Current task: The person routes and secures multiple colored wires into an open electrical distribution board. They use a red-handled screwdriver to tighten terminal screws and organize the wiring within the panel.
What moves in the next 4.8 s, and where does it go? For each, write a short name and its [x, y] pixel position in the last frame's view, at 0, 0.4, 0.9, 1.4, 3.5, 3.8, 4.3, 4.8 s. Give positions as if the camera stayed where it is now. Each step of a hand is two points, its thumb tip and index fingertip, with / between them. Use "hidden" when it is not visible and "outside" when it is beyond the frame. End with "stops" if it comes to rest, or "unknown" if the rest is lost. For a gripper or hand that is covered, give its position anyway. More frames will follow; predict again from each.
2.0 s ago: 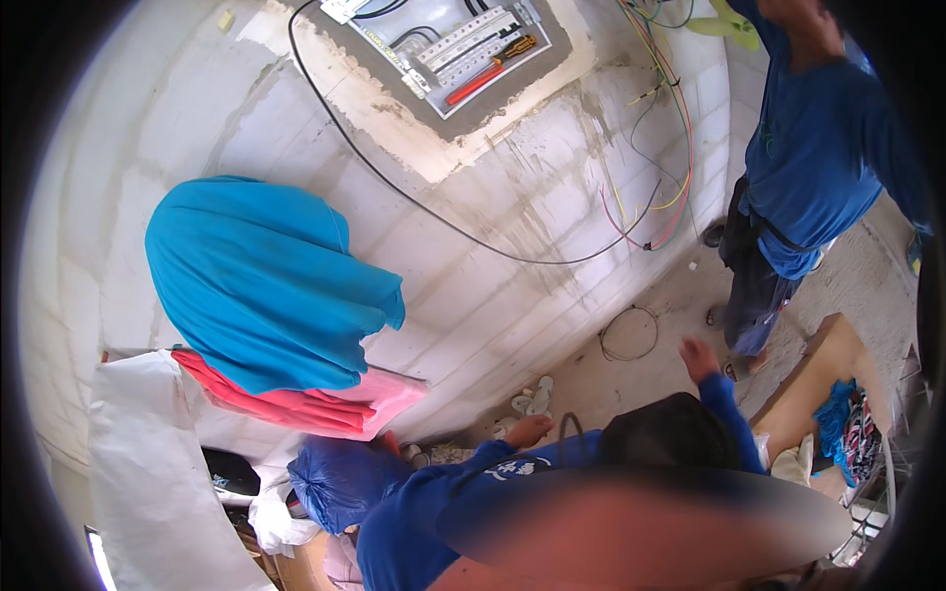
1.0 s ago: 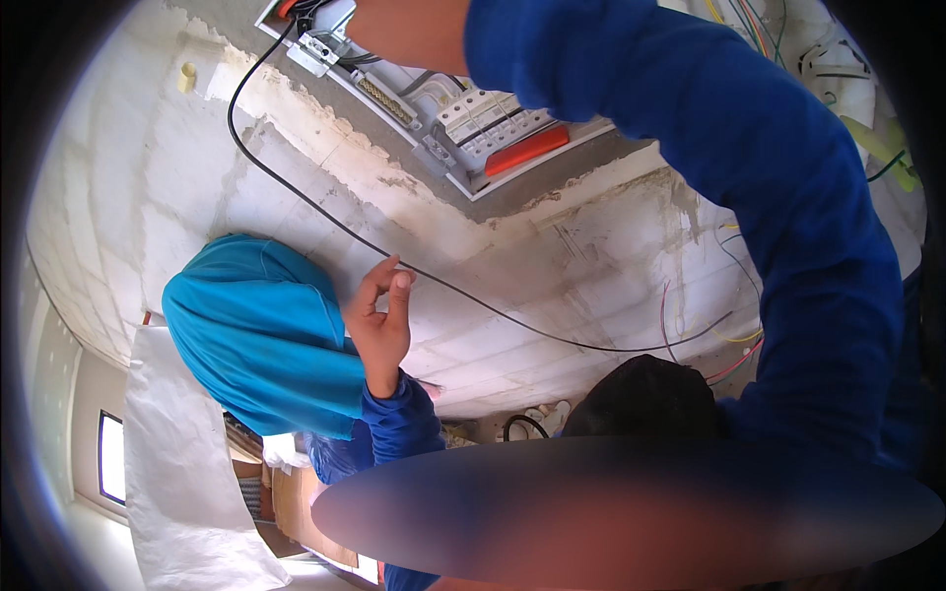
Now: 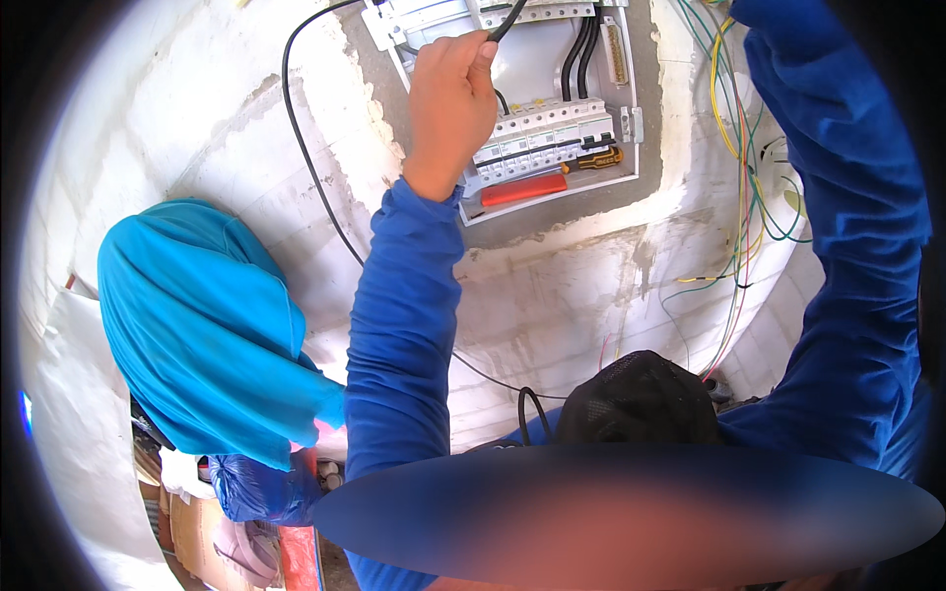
black insulated wire: [507, 21] [506, 34] [544, 64] [600, 95] [520, 105] [480, 112] [479, 117] [452, 121]
black insulated wire: [511, 21] [509, 37] [548, 74] [600, 108] [536, 218] [494, 238] [488, 254] [517, 207]
left hand: [491, 50]/[487, 43] [478, 90]/[468, 69] [469, 89]/[495, 85] [500, 85]/[512, 89] [461, 88]/[465, 100] [457, 88]/[457, 93] [451, 92]/[450, 92] [431, 74]/[453, 85]
right hand: outside outside [631, 116]/[603, 74] [681, 201]/[641, 135] [611, 115]/[589, 86] [621, 127]/[581, 87] [619, 105]/[591, 72] [579, 100]/[569, 87]

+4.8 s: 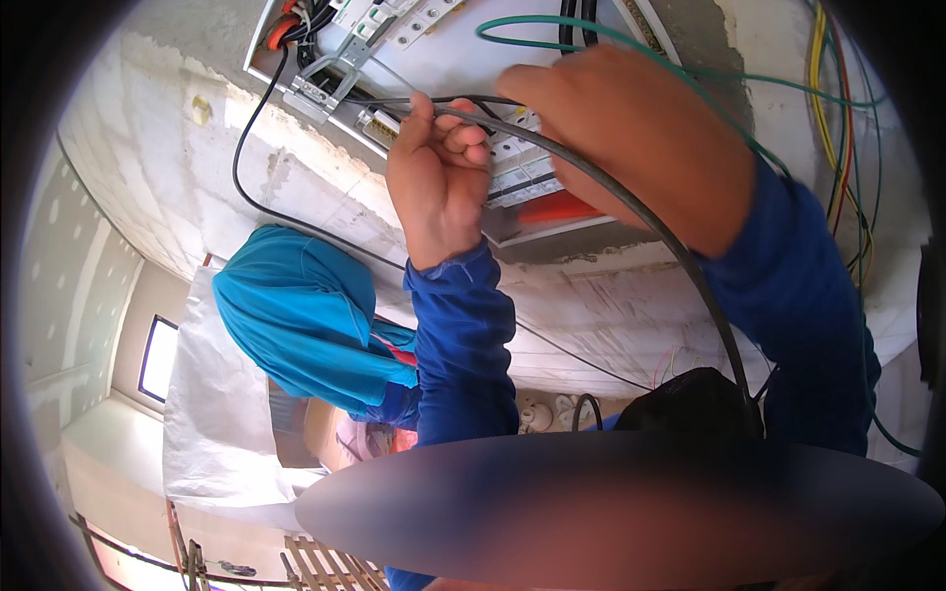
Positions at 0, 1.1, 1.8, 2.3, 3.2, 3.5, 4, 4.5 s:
black insulated wire: [506, 100] [469, 71] [460, 74] [473, 64] [466, 74] stops
black insulated wire: [613, 185] [631, 137] [612, 149] [623, 129] [614, 164] [538, 250] [485, 319] [507, 304]
left hand: [404, 102]/[432, 106] [424, 104]/[442, 96] [416, 107]/[438, 99] [420, 103]/[450, 95] [397, 107]/[427, 98] [382, 111]/[394, 101] [364, 137]/[379, 132] [370, 128]/[384, 121]
right hand: [554, 119]/[526, 107] [485, 83]/[480, 71] [477, 82]/[479, 74] [486, 71]/[494, 66] [476, 87]/[486, 77] [487, 83]/[493, 79] [474, 80]/[489, 75] [476, 80]/[490, 75]

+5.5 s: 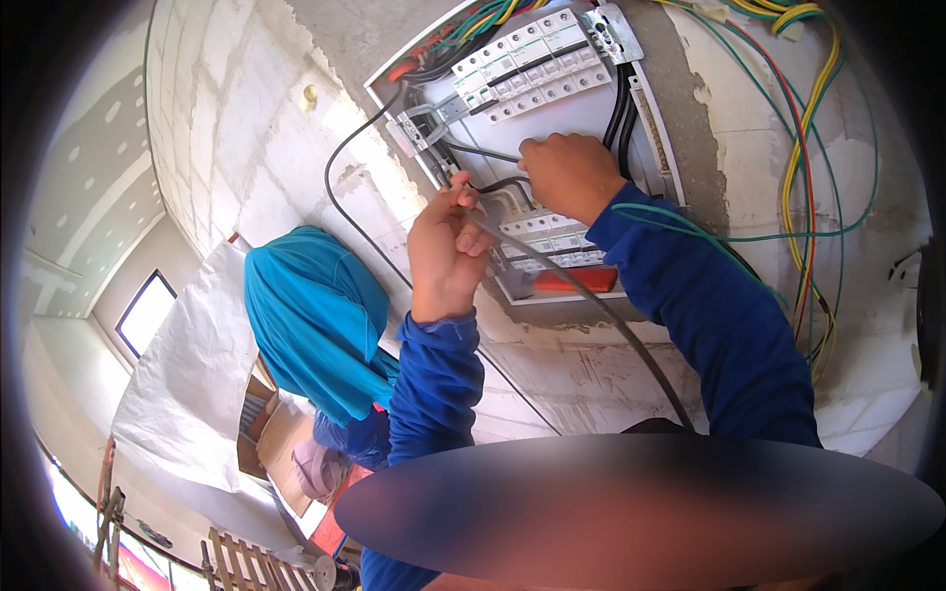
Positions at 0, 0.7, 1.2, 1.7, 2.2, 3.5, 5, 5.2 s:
black insulated wire: [526, 161] [519, 164] [518, 166] [538, 159] [623, 276] [625, 334] [644, 318] [643, 319]
black insulated wire: [584, 291] [623, 252] [555, 393] stops
left hand: [456, 188]/[462, 175] [462, 176]/[478, 178] [377, 133]/[375, 139] [459, 213]/[428, 190] [494, 220]/[457, 191] [498, 218]/[470, 188] [508, 229]/[462, 189] [514, 227]/[466, 187]
right hand: [531, 168]/[537, 164] [522, 170]/[536, 170] [528, 175]/[539, 171] [542, 172]/[546, 165] [652, 306]/[666, 283] [664, 441]/[692, 431] [652, 456]/[681, 450] [665, 459]/[700, 445]

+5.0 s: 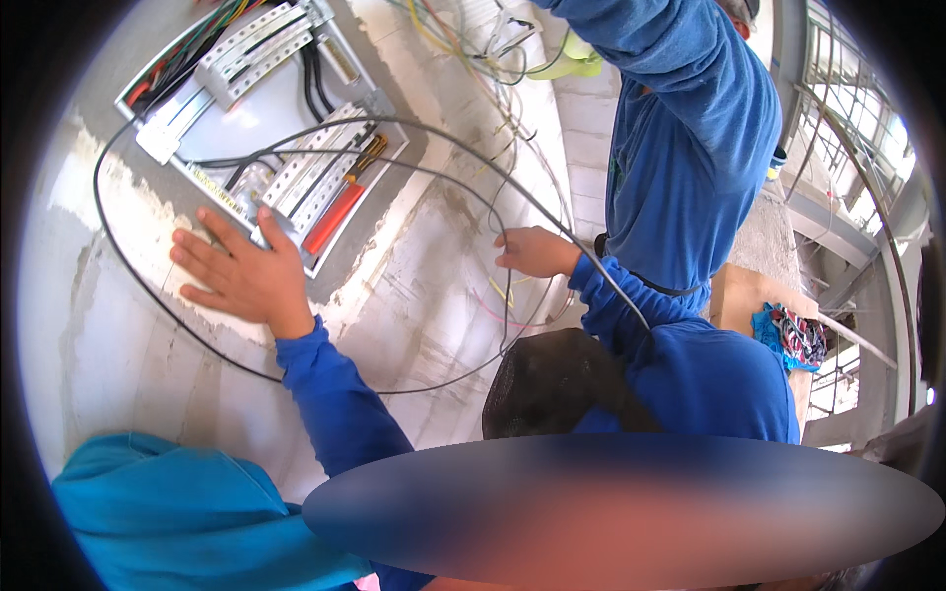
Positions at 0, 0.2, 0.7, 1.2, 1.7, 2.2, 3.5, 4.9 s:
black insulated wire: [406, 165] [413, 154] [406, 164] [421, 175] [437, 160] [429, 161] stops
black insulated wire: [461, 145] [461, 145] [461, 145] [461, 145] [461, 145] [438, 110] [466, 169] [395, 191]
left hand: [266, 206]/[205, 205] [266, 207]/[205, 205] [266, 209]/[206, 209] [257, 213]/[199, 218] [260, 208]/[205, 212] [268, 206]/[205, 209] [263, 209]/[201, 214] [258, 218]/[195, 224]
right hand: [500, 262]/[502, 244] [506, 246]/[505, 219] [486, 233]/[484, 218] [492, 222]/[490, 228] [495, 205]/[494, 192] [604, 185]/[567, 221] [528, 237]/[531, 242] [523, 312]/[525, 310]

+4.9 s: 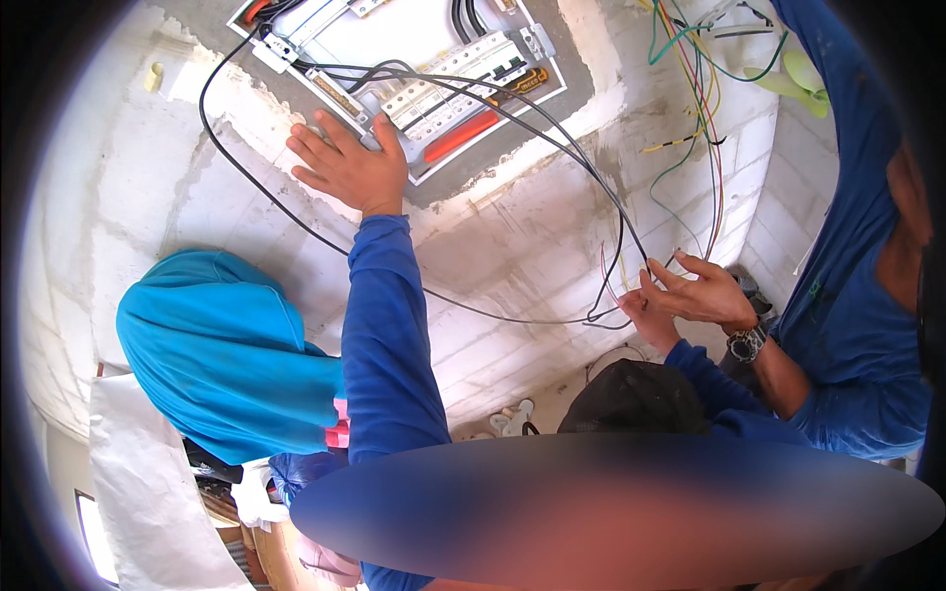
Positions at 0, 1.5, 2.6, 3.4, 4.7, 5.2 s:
black insulated wire: [535, 130] [535, 130] [535, 130] [492, 94] [475, 45] [466, 63]
black insulated wire: [554, 124] [591, 99] [554, 113] [503, 93] [483, 51] [473, 65]
left hand: [384, 117]/[319, 111] [386, 116]/[320, 111] [384, 119]/[321, 114] [387, 122]/[327, 116] [381, 144]/[317, 131] [385, 151]/[321, 132]
right hand: [621, 302]/[625, 301] [634, 287]/[638, 279] [622, 312]/[628, 296] [458, 102]/[456, 65] [526, 44]/[526, 25] [570, 66]/[549, 45]

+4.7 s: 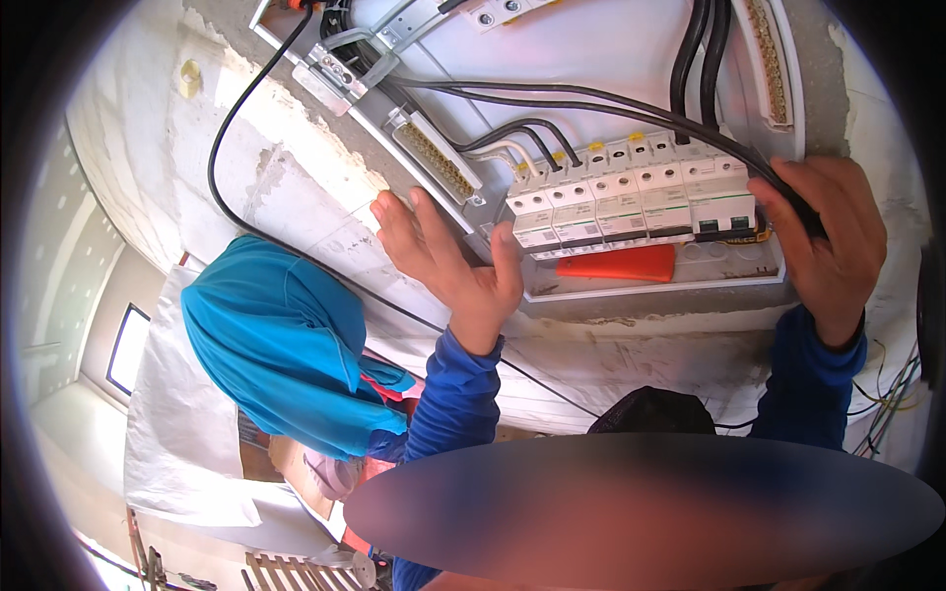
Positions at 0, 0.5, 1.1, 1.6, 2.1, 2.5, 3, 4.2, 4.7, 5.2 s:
black insulated wire: [695, 133] [674, 138] [676, 140] [676, 139] [680, 144] [676, 140] [683, 132] [716, 131] [707, 145] [709, 140]
black insulated wire: [702, 129] [677, 130] [685, 134] [684, 133] [687, 137] [684, 134] [690, 130] [717, 130] [707, 143] [712, 138]
left hand: [505, 225]/[411, 190] [509, 232]/[417, 190] [289, 156]/[242, 127] unknown
right hand: [769, 186]/[787, 162] [804, 238]/[798, 200] [792, 239]/[800, 208] [792, 241]/[804, 213] [790, 243]/[807, 216] [791, 241]/[807, 216] [787, 233]/[802, 215] [789, 225]/[808, 216] [771, 242]/[810, 232] [784, 230]/[808, 225]

